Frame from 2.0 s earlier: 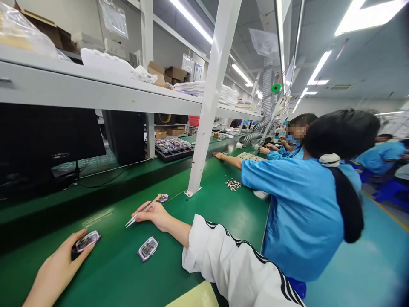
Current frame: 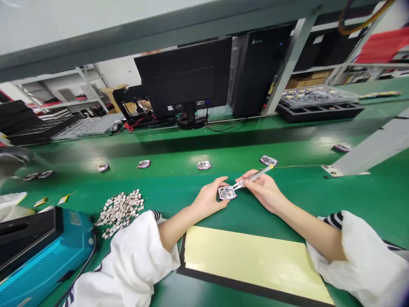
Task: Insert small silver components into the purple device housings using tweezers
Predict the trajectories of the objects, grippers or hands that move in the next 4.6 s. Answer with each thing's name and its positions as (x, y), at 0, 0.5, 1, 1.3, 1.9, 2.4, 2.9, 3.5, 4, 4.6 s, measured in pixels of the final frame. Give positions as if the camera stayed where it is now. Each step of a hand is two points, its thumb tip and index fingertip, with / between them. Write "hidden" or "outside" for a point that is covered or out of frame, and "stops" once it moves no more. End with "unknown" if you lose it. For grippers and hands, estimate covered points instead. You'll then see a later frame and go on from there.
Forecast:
metal tweezers with yellow end: (254, 177) (257, 185) (264, 190) (259, 189) (262, 187) (263, 189) (357, 231) outside outside outside
purple device housing: (226, 193) (226, 188) (229, 188) (229, 188) (230, 189) (228, 189) (244, 207) (261, 243) (256, 231) (251, 227)
left hand: (228, 201)/(230, 178) (228, 196)/(227, 175) (230, 197)/(226, 195) (231, 198)/(226, 197) (230, 198)/(226, 197) (233, 198)/(233, 199) (247, 223)/(248, 206) (260, 267)/(287, 268) (278, 265)/(259, 246) (274, 262)/(276, 257)
right hand: (244, 180)/(246, 177) (237, 190)/(239, 186) (242, 193)/(245, 189) (240, 194)/(243, 189) (242, 194)/(247, 189) (248, 195)/(251, 192) (284, 228)/(303, 227) (327, 287)/outside unknown

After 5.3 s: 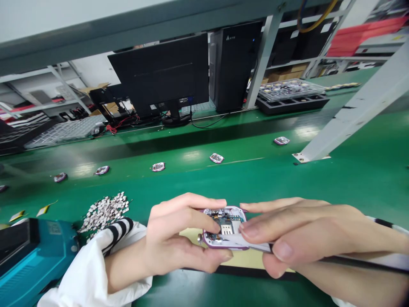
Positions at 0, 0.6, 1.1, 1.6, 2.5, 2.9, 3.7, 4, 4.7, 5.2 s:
metal tweezers with yellow end: (320, 258) (317, 254) (263, 167) (246, 206) (248, 196) (249, 192) stops
yellow sheet with black edge: (235, 257) (235, 257) (235, 257) (235, 257) (235, 257) (235, 257) (235, 257) (235, 257) (235, 257) (226, 258)
pile of small silver components: (104, 213) (104, 213) (104, 213) (104, 213) (104, 218) (105, 216) (150, 207) (157, 203) (156, 203) (161, 199)
purple device housing: (225, 228) (227, 228) (196, 161) (170, 169) stops
left hand: (233, 249)/(218, 231) (231, 254)/(219, 229) (197, 168)/(194, 167) (169, 206)/(169, 185) (125, 220)/(104, 211) (126, 213)/(99, 208) (165, 210)/(145, 196) (174, 203)/(156, 191) (136, 204)/(133, 192) (152, 210)/(144, 185)
right hand: (292, 257)/(275, 263) (291, 258)/(280, 259) (242, 181)/(245, 176) (234, 216)/(239, 225) unknown

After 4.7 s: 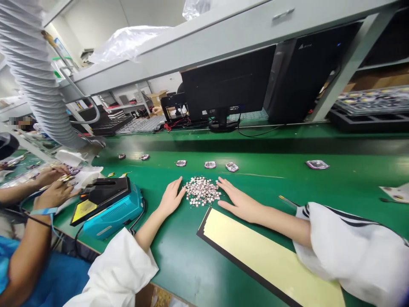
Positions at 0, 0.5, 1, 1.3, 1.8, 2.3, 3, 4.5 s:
metal tweezers with yellow end: (293, 204) (293, 204) (293, 204) (293, 204) (293, 204) (293, 204) (293, 204) (301, 206)
yellow sheet with black edge: (265, 256) (260, 268) (252, 255) (247, 253) stops
pile of small silver components: (201, 191) (203, 189) (210, 189) (206, 191) stops
purple device housing: (232, 167) (232, 167) (232, 167) (232, 167) (232, 167) (232, 167) (232, 167) (209, 165)
left hand: (184, 188)/(182, 178) (196, 196)/(192, 174) (207, 199)/(204, 173) (199, 166)/(207, 168) (203, 179)/(211, 176) (201, 211)/(208, 175) (201, 209)/(209, 176) (206, 167)/(213, 160)
right hand: (220, 206)/(216, 185) (251, 279)/(230, 238) (246, 269)/(225, 234) (221, 237)/(209, 209) (208, 205)/(210, 179) (209, 210)/(209, 178) (208, 207)/(209, 178) (317, 218)/(311, 209)

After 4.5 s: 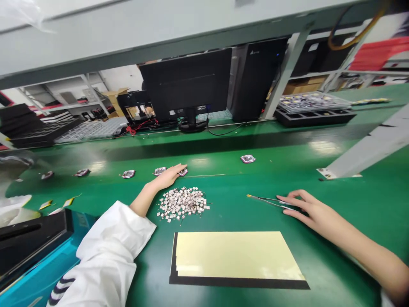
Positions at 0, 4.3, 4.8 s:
purple device housing: (183, 171) hidden (243, 223)

